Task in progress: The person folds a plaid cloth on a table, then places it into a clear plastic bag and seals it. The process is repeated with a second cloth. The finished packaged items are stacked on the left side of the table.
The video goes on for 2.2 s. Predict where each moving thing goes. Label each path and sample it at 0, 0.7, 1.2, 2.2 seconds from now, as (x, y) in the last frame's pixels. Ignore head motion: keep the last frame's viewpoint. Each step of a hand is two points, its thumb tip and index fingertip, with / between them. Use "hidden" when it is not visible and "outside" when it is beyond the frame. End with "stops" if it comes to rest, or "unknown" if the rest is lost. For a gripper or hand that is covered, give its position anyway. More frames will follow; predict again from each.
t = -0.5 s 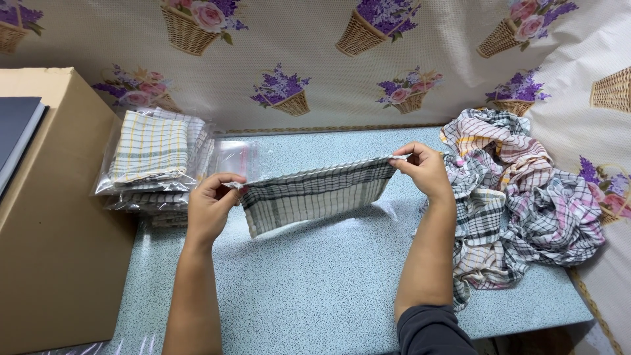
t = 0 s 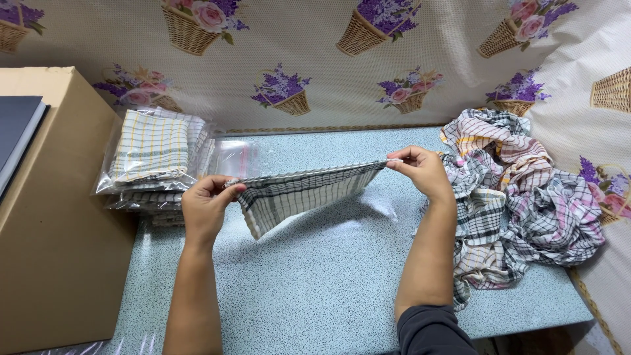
black and cream plaid cloth: (308, 190) (316, 189) (319, 180) (328, 181)
left hand: (247, 186)/(238, 181) (237, 177)/(233, 172) (259, 152)/(252, 143) (317, 188)/(305, 166)
right hand: (388, 166)/(391, 159) (394, 163)/(395, 156) (374, 152)/(381, 143) (344, 181)/(360, 158)

